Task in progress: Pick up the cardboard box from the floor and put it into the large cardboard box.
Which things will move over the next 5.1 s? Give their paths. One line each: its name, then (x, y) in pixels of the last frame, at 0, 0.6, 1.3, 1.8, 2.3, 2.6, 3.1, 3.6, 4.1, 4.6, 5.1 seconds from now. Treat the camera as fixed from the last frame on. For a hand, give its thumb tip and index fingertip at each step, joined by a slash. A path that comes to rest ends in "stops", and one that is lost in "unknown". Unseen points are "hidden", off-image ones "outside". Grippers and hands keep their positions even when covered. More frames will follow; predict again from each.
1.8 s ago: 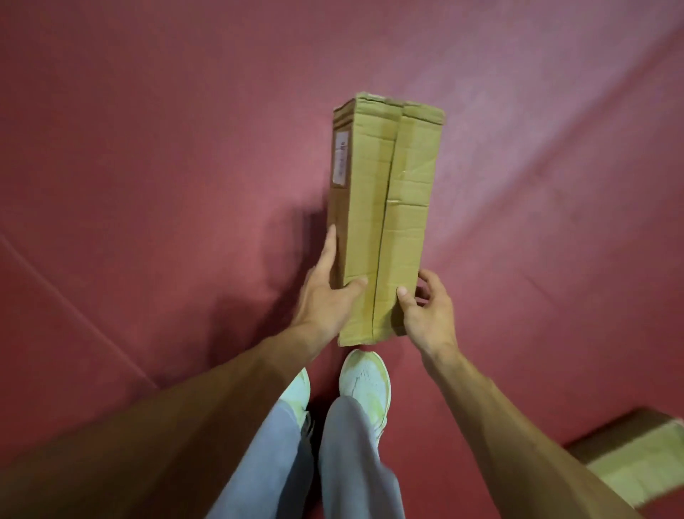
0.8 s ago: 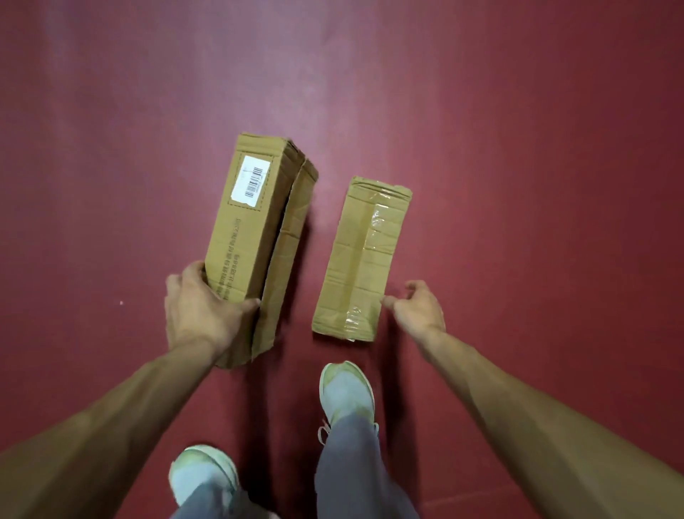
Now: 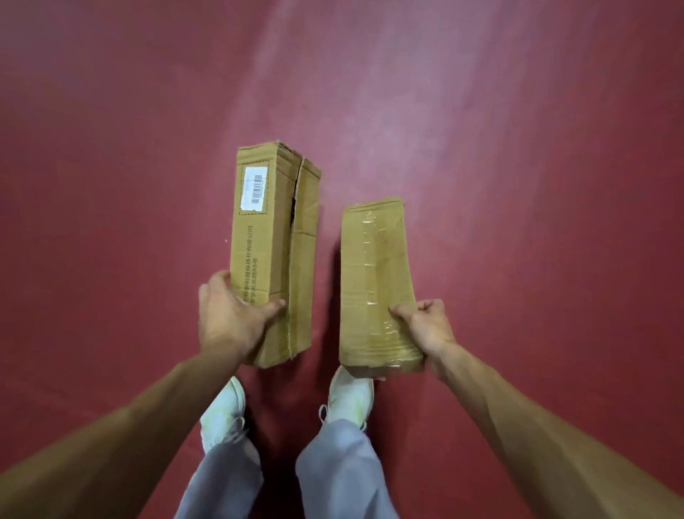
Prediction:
long cardboard box with barcode label: (274, 253) hidden hidden hidden hidden outside outside outside outside outside outside
taped cardboard box with shipping label: (378, 286) outside hidden hidden outside outside outside outside outside outside outside
right hand: (388, 306)/(409, 309) outside unknown

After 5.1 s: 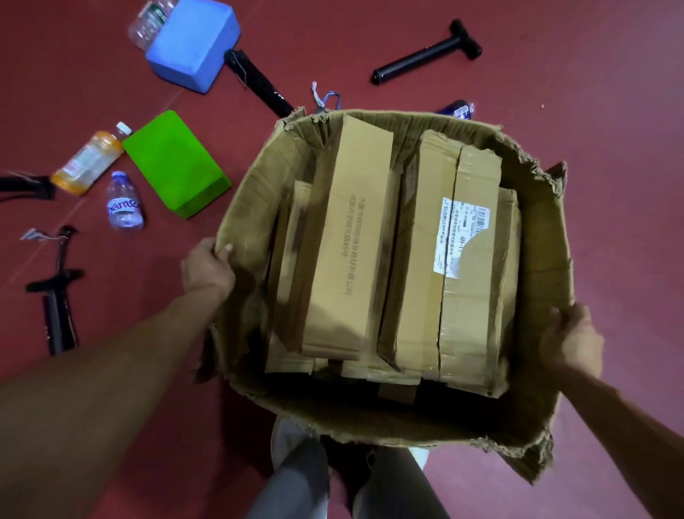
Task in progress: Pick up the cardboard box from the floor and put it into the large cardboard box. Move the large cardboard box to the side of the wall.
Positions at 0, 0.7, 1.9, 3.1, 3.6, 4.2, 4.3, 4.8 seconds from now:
large open cardboard box: (390, 280) (331, 255) hidden hidden hidden hidden hidden hidden
left hand: (224, 245)/(222, 247) outside unknown
right hand: (558, 315)/(563, 318) outside unknown

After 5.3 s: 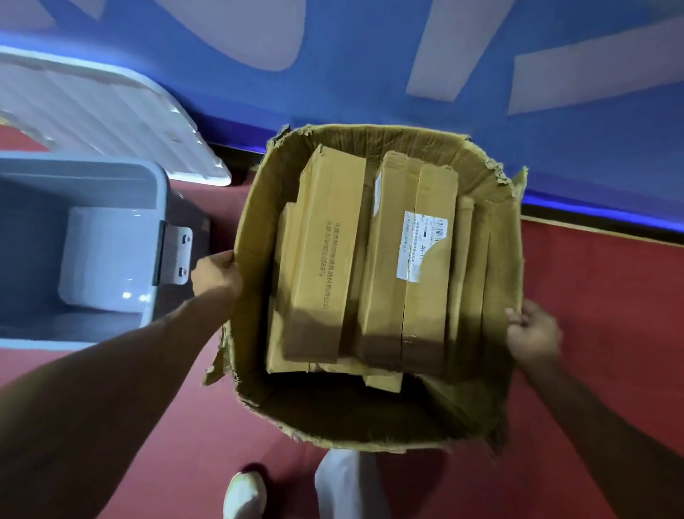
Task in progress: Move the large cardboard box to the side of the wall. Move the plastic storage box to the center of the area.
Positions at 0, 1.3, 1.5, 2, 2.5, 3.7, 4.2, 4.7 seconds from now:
large open cardboard box: (374, 289) (420, 268) (420, 268) (420, 268) (420, 268) hidden hidden hidden
gray-blue plastic storage box: (85, 251) (68, 249) (107, 247) (116, 245) outside hidden hidden hidden
left hand: (230, 263)/(240, 257) outside outside outside outside unknown
right hand: (510, 314)/(508, 307) (37, 312)/(73, 299) (104, 300)/(144, 302) (139, 292)/(163, 294) outside unknown

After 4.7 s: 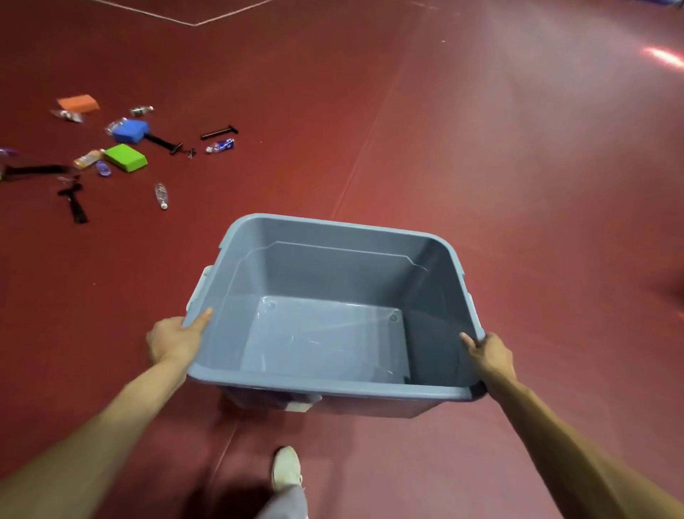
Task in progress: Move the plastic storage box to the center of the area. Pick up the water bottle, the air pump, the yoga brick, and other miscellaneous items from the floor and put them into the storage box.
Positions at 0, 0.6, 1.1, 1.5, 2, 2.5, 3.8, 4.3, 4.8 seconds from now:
gray-blue plastic storage box: (336, 312) (265, 192) (232, 117) (197, 87) (186, 85) (191, 116) (211, 153) stops
left hand: (211, 309)/(201, 335) (166, 177)/(155, 195) (154, 105)/(153, 124) (124, 76)/(125, 91) (130, 81)/(132, 96) (147, 112)/(147, 119) (134, 133)/(133, 133) (81, 130)/(82, 131) (101, 155)/(106, 164)
right hand: (462, 336)/(475, 352) (345, 175)/(354, 185) (296, 96)/(304, 104) (251, 62)/(260, 68) (225, 55)/(234, 60) (224, 94)/(231, 97) (179, 122)/(180, 124) (132, 135)/(137, 138) (147, 173)/(159, 174)

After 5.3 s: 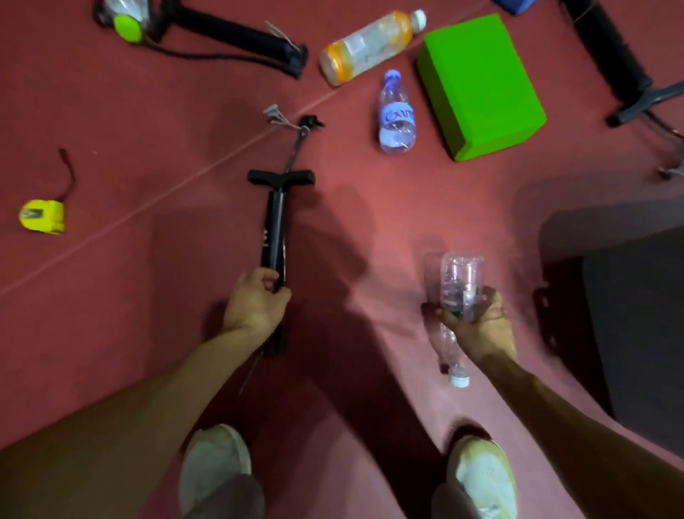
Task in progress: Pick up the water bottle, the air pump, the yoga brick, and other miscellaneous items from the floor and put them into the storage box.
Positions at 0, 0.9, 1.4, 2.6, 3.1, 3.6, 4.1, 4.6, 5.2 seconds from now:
black air pump with hose: (275, 257) (308, 271) outside outside outside outside stops
clear water bottle with green label: (461, 314) (437, 322) hidden outside outside stops
left hand: (283, 284)/(276, 272) (327, 300)/(294, 266) unknown
right hand: (432, 309)/(473, 295) (417, 303)/(455, 288) unknown

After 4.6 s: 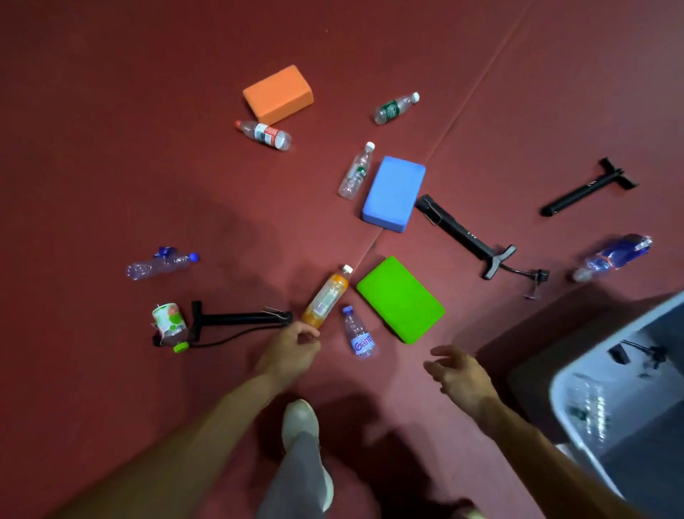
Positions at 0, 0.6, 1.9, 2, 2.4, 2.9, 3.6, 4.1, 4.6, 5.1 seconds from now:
orange drink bottle: (327, 296) (329, 296) (618, 334) (655, 362) outside (661, 422) hidden hidden hidden hidden
small bottle with purple cap: (358, 333) (352, 329) (661, 391) outside outside outside hidden hidden hidden hidden
green yoga brick: (400, 300) (400, 300) (400, 300) (400, 300) (400, 300) (400, 300) (394, 294) (349, 205) (333, 190) (337, 192)
left hand: (318, 342)/(322, 334) (332, 306)/(317, 286) (626, 356)/(581, 327) (665, 384)/(622, 355) outside/(650, 380) (507, 294)/(490, 286) (392, 286)/(375, 296) (347, 203)/(321, 200) (344, 195)/(316, 192) (346, 197)/(320, 193)
right hand: (422, 367)/(425, 358) (341, 337)/(359, 311) (667, 384)/(677, 386) outside outside (577, 339)/(587, 328) (417, 304)/(427, 293) (375, 224)/(375, 224) (397, 209)/(419, 216) (388, 204)/(394, 207)

